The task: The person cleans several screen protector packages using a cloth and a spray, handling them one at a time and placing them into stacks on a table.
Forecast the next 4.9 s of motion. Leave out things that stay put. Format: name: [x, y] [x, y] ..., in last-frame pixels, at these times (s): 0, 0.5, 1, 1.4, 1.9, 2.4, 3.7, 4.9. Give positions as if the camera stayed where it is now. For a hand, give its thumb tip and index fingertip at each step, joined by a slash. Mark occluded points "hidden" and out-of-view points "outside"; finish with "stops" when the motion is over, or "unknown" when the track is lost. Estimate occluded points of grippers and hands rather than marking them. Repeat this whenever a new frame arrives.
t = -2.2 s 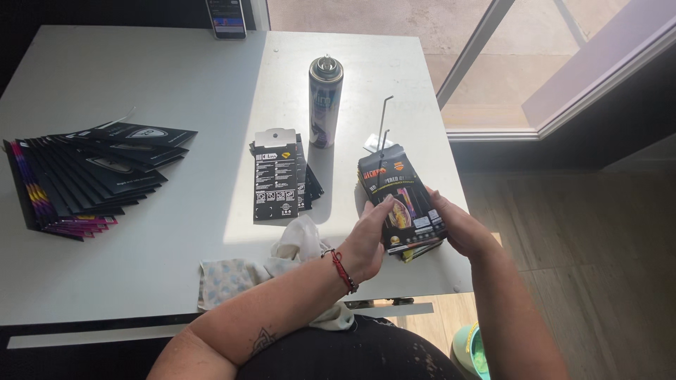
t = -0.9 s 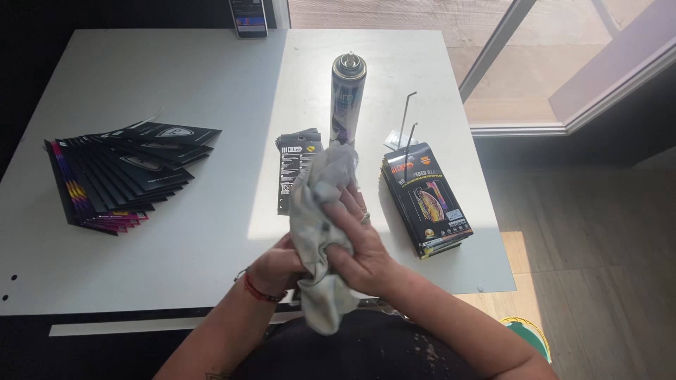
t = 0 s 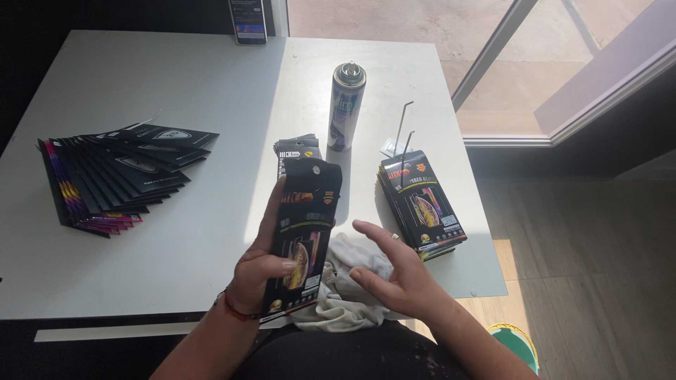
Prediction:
white patterned cloth: [346, 283] [346, 283] [346, 283] [346, 283] [340, 278] [344, 191] [352, 266] [373, 240]
black screen protector package: [300, 239] [436, 170] [430, 173] [429, 178] [432, 201] [432, 201] hidden hidden
black screen protector package: [297, 156] [297, 156] [303, 169] [299, 169] [284, 195] [327, 270] [431, 169] [430, 192]
black screen protector package: hidden hidden hidden hidden hidden [299, 175] [300, 163] [300, 214]
left hand: [296, 264]/[287, 182] [341, 197]/[314, 161] [322, 190]/[280, 153] [309, 182]/[279, 148] [260, 166]/[306, 163] [325, 258]/[331, 200] [335, 180]/[294, 147] [268, 219]/[304, 193]
right hand: [351, 280]/[352, 228] [412, 218]/[448, 158] [409, 212]/[438, 158] [407, 215]/[435, 163] [357, 262]/[350, 259] [339, 193]/[341, 152] [408, 211]/[465, 157] [364, 246]/[361, 225]

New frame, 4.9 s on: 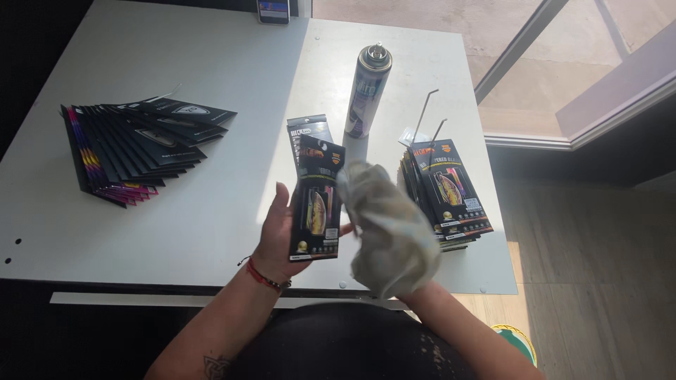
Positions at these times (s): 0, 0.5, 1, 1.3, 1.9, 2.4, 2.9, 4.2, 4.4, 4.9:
white patterned cloth: [389, 232] [370, 219] [380, 279] [380, 279] [380, 279] [380, 279] [360, 275] [405, 255] stops
black screen protector package: [317, 201] [326, 264] [323, 264] [325, 279] [333, 281] [328, 269] [300, 231] [346, 223] [418, 201] [461, 165]
black screen protector package: [311, 137] [311, 137] [311, 137] [311, 137] [311, 137] [311, 137] [311, 137] [311, 137] [311, 137] [320, 148]
left hand: [285, 203]/[321, 180] [323, 275]/[353, 233] [311, 288]/[336, 230] [319, 302]/[342, 239] [324, 311]/[349, 249] [316, 283]/[336, 227] [289, 229]/[299, 198] [330, 235]/[322, 193] [354, 233]/[342, 186] [349, 169]/[307, 135]
right hand: [378, 238]/[376, 217] [380, 185]/[376, 176] [384, 237]/[389, 208] [369, 237]/[370, 220] [381, 240]/[382, 236] [531, 271]/[532, 258] [354, 269]/[351, 255] [380, 280]/[376, 224] [428, 240]/[445, 195] [469, 188]/[489, 154]

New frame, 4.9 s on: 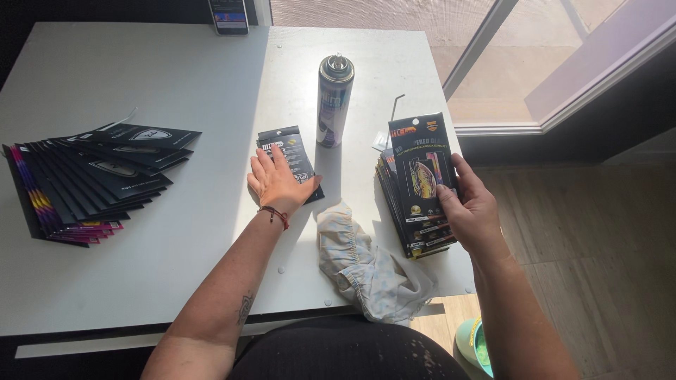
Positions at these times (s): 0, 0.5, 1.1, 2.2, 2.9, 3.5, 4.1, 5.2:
white patterned cloth: [368, 269] [368, 269] [294, 289] [349, 296] [349, 296] [349, 296] [299, 263] [340, 212]
black screen protector package: [425, 172] [417, 191] [417, 191] [417, 191] hidden hidden hidden hidden
black screen protector package: [287, 161] [281, 170] [300, 202] [311, 252] [428, 168] [417, 186] stops
black screen protector package: hidden hidden [277, 173] [277, 173] [277, 173] [274, 174] [339, 235] [322, 298]
left hand: [320, 179]/[274, 148] [298, 184]/[264, 142] [256, 207]/[301, 193] [295, 250]/[304, 217] [312, 185]/[280, 159] [294, 184]/[263, 150] [294, 210]/[291, 192] [331, 247]/[347, 221]
right hand: [437, 191]/[453, 155] [418, 211]/[432, 179] [305, 288]/[297, 231] [342, 274]/[335, 239] [440, 179]/[447, 152] [416, 203]/[432, 171] [312, 247]/[310, 217] [342, 213]/[350, 186]

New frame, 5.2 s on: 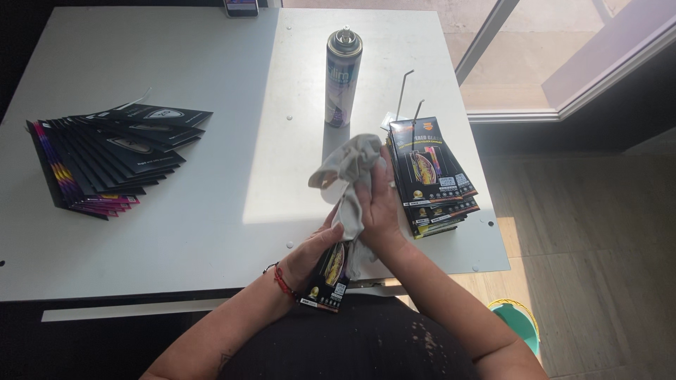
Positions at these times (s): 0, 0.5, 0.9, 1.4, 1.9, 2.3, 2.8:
white patterned cloth: [351, 185] [339, 226] [348, 272] stops
black screen protector package: [333, 264] [287, 255] [358, 188] [429, 150] [431, 163] [437, 185] [470, 225]
bunch of screen protector packages on a metal hook: [428, 177] [428, 177] [428, 177] [428, 177] [428, 175] [433, 192] [445, 225]
left hand: [341, 219]/[357, 196] [296, 241]/[301, 191] [345, 167]/[328, 125] [400, 139]/[389, 113] [371, 141]/[369, 145] [395, 143]/[400, 154] [337, 122]/[338, 103]
right hand: [352, 187]/[360, 161] [324, 210]/[326, 210] [382, 214]/[394, 167] [437, 155]/[445, 120] [412, 111]/[403, 106] [435, 125]/[425, 117] [516, 204]/[495, 162]

